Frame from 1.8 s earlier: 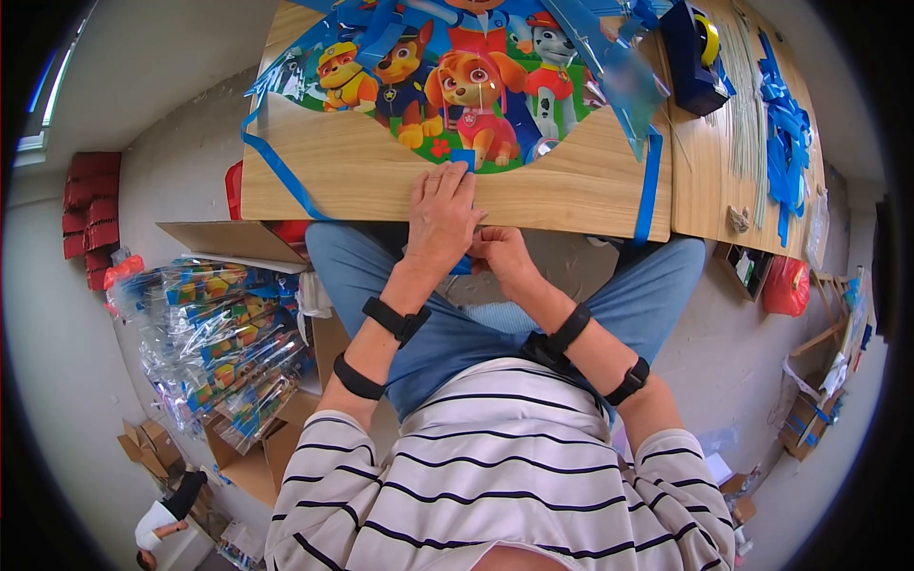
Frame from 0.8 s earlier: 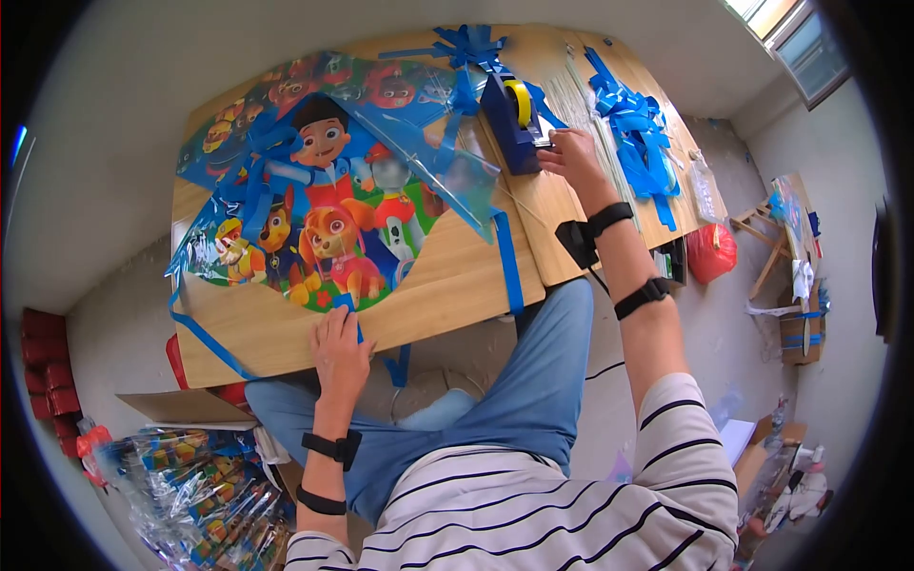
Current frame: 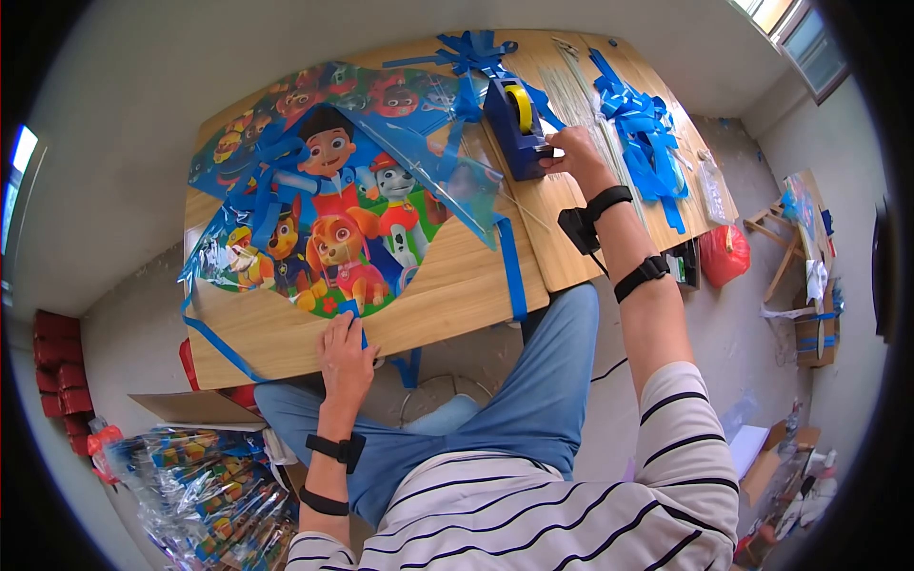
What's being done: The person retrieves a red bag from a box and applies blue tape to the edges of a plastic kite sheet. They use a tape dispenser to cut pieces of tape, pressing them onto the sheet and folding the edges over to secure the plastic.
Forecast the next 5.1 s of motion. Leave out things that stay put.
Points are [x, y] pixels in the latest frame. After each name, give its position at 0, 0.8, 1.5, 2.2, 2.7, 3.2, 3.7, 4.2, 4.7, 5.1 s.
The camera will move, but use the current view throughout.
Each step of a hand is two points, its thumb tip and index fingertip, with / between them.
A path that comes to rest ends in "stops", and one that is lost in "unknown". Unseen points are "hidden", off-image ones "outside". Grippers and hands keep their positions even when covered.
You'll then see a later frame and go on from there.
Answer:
blue ribbon tail: [363, 338] [365, 339] [352, 340] [312, 328] [309, 329] [312, 335] [316, 353] [325, 350] stops
piece of clear tape: [547, 144] [548, 166] [541, 185] [346, 296] [349, 298] [344, 304] [338, 304] [342, 302] stops
right hand: [544, 137]/[549, 139] [550, 165]/[549, 166] [538, 189]/[540, 192] [349, 299]/[352, 296] [353, 296]/[359, 297] [349, 296]/[354, 288] [349, 292]/[353, 285] [344, 300]/[354, 299] [349, 281]/[360, 285] [360, 299]/[369, 291]

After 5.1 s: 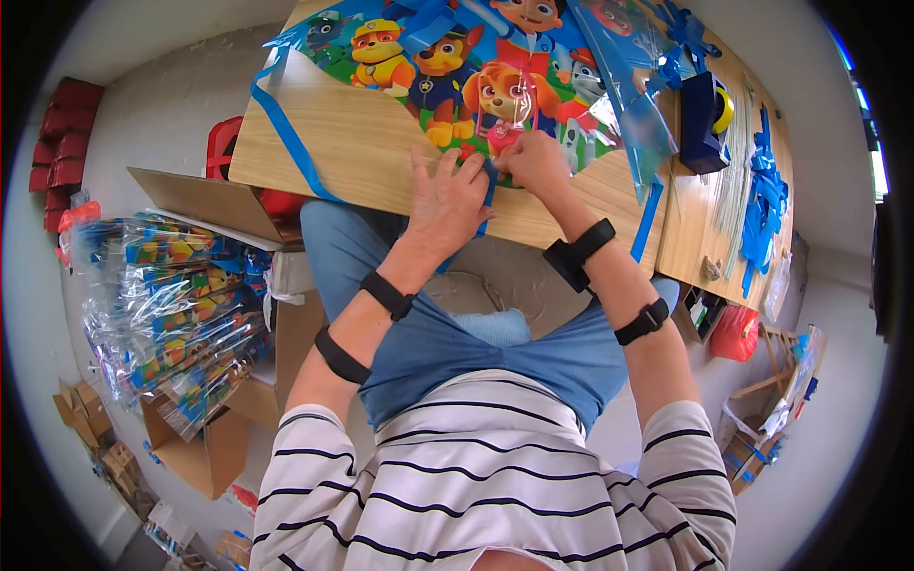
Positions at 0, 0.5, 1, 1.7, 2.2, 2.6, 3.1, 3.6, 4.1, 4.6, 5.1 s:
blue ribbon tail: [487, 207] [489, 195] [477, 211] [485, 182] stops
blue ribbon tail: [426, 19] [426, 19] [426, 19] [534, 161] [505, 211] [533, 215] [522, 249] [504, 240] [514, 211] [514, 237] [510, 237]
left hand: [485, 213]/[481, 174] [484, 213]/[487, 172] [486, 204]/[480, 169] [550, 231]/[561, 210] [535, 169]/[546, 169] [561, 247]/[565, 245] [543, 281]/[551, 258] [531, 231]/[526, 199] [544, 199]/[550, 154] [523, 246]/[531, 214] [527, 241]/[533, 208]
right hand: [500, 167]/[512, 163] [496, 156]/[515, 150] [500, 158]/[516, 159] [564, 141]/[528, 159] [513, 319]/[517, 323] [576, 233]/[547, 242] [564, 270]/[550, 280] [535, 304]/[527, 287] [520, 256]/[511, 259] [510, 252]/[499, 254] [506, 255]/[493, 254]

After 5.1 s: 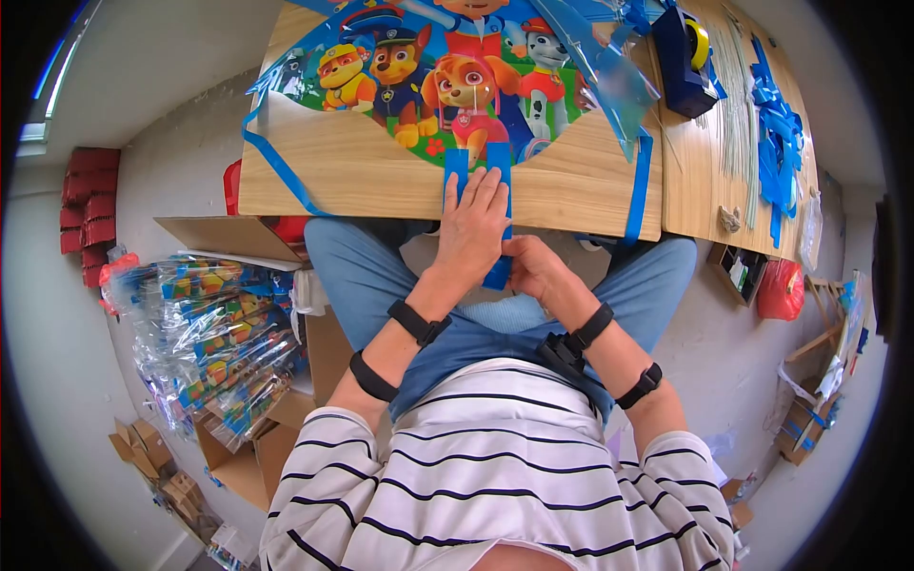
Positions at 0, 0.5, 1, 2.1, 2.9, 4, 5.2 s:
blue ribbon tail: [504, 221] [496, 229] [496, 228] [498, 227] [497, 228] [493, 164] [492, 165]
right hand: [494, 239]/[483, 240] [484, 246]/[475, 249] [486, 246]/[477, 250] [487, 246]/[478, 251] [484, 247]/[475, 247] [495, 148]/[508, 145] [493, 152]/[505, 148]

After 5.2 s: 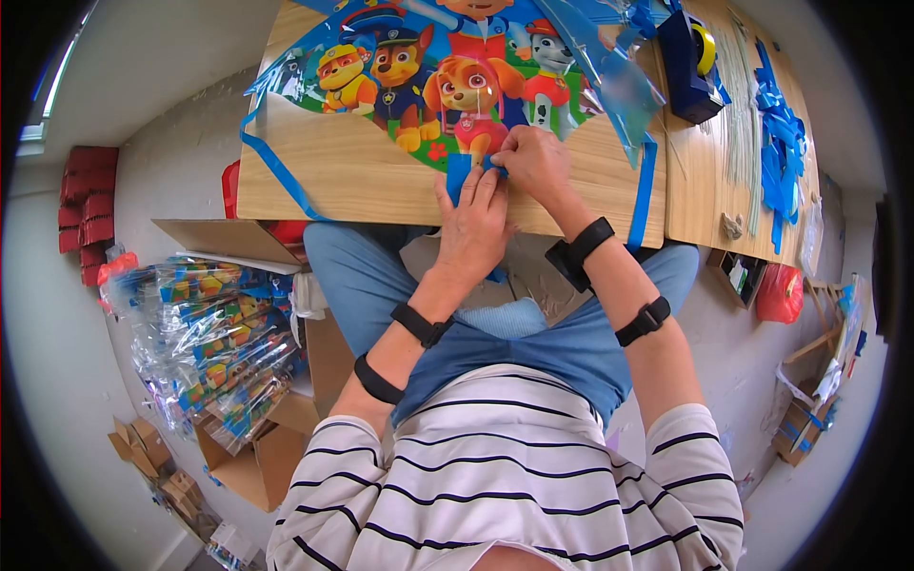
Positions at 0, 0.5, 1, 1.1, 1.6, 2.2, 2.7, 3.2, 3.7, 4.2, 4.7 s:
blue ribbon tail: [496, 171] [497, 169] [503, 189] [504, 189] [504, 192] [504, 190] [500, 175] [497, 172] [502, 179] [504, 180] [495, 169]
piece of clear tape: hidden hidden hidden hidden [709, 113] [714, 119] [708, 119] [721, 118] [713, 119] [707, 142] [496, 146]
right hand: [496, 158]/[508, 154] [634, 94]/[644, 96] [713, 88]/[715, 93] [712, 88]/[715, 94] [716, 117]/[715, 121] [717, 119]/[715, 124] [704, 116]/[704, 121] [715, 115]/[717, 124] [712, 123]/[712, 129] [707, 149]/[708, 151] [503, 140]/[507, 144]

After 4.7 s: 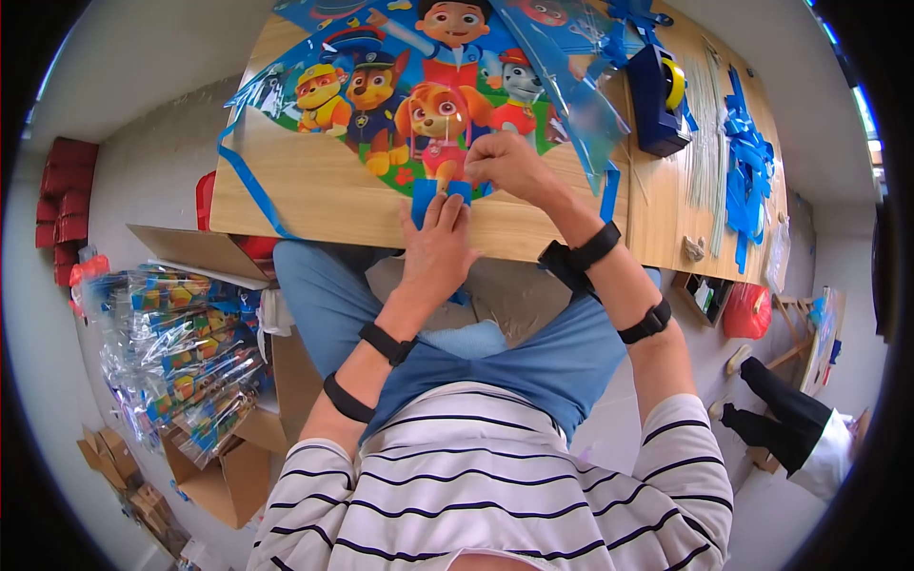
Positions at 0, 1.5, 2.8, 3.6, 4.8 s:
blue ribbon tail: [460, 194] [388, 180] [380, 196] [388, 228] [393, 227]
left hand: [476, 251]/[465, 208] [475, 252]/[463, 205] [477, 252]/[462, 205] [466, 235]/[456, 193] [464, 237]/[455, 197]
right hand: [468, 167]/[472, 171] [470, 175]/[474, 175] [461, 182]/[473, 170] [460, 173]/[472, 167] [483, 177]/[501, 172]

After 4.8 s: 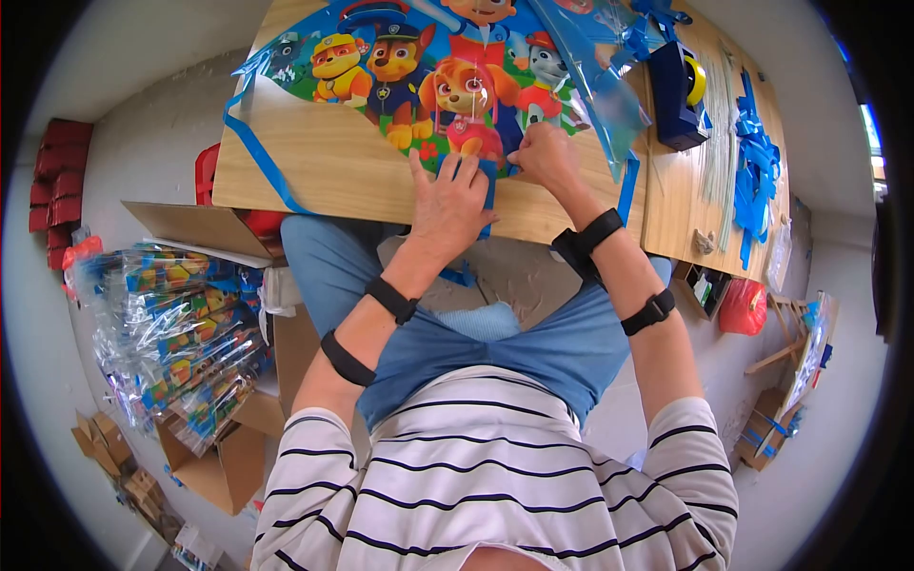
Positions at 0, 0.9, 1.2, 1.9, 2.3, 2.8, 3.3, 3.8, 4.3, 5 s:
cartoon-printed plastic kite sheet: [473, 53] [473, 53] [473, 53] [477, 56] [459, 104] [440, 119] [440, 133] [445, 153] [473, 269] [468, 184]
blue ribbon tail: [488, 196] [474, 186] [488, 193] [558, 233] [558, 233] [558, 233] [558, 233] hidden hidden hidden
left hand: [489, 217]/[482, 176] [488, 257]/[485, 215] [495, 261]/[492, 222] [436, 201]/[416, 155] [425, 256]/[403, 219] [411, 245]/[395, 204] [406, 253]/[391, 221] [379, 206]/[357, 157] outside unknown
right hand: [508, 158]/[526, 153] [489, 163]/[509, 160] [485, 166]/[504, 163] [564, 141]/[581, 136] [592, 162]/[601, 156] [603, 151]/[607, 146] [611, 90]/[634, 71] [517, 122]/[517, 105] [633, 283]/[595, 253] [673, 132]/[634, 89]

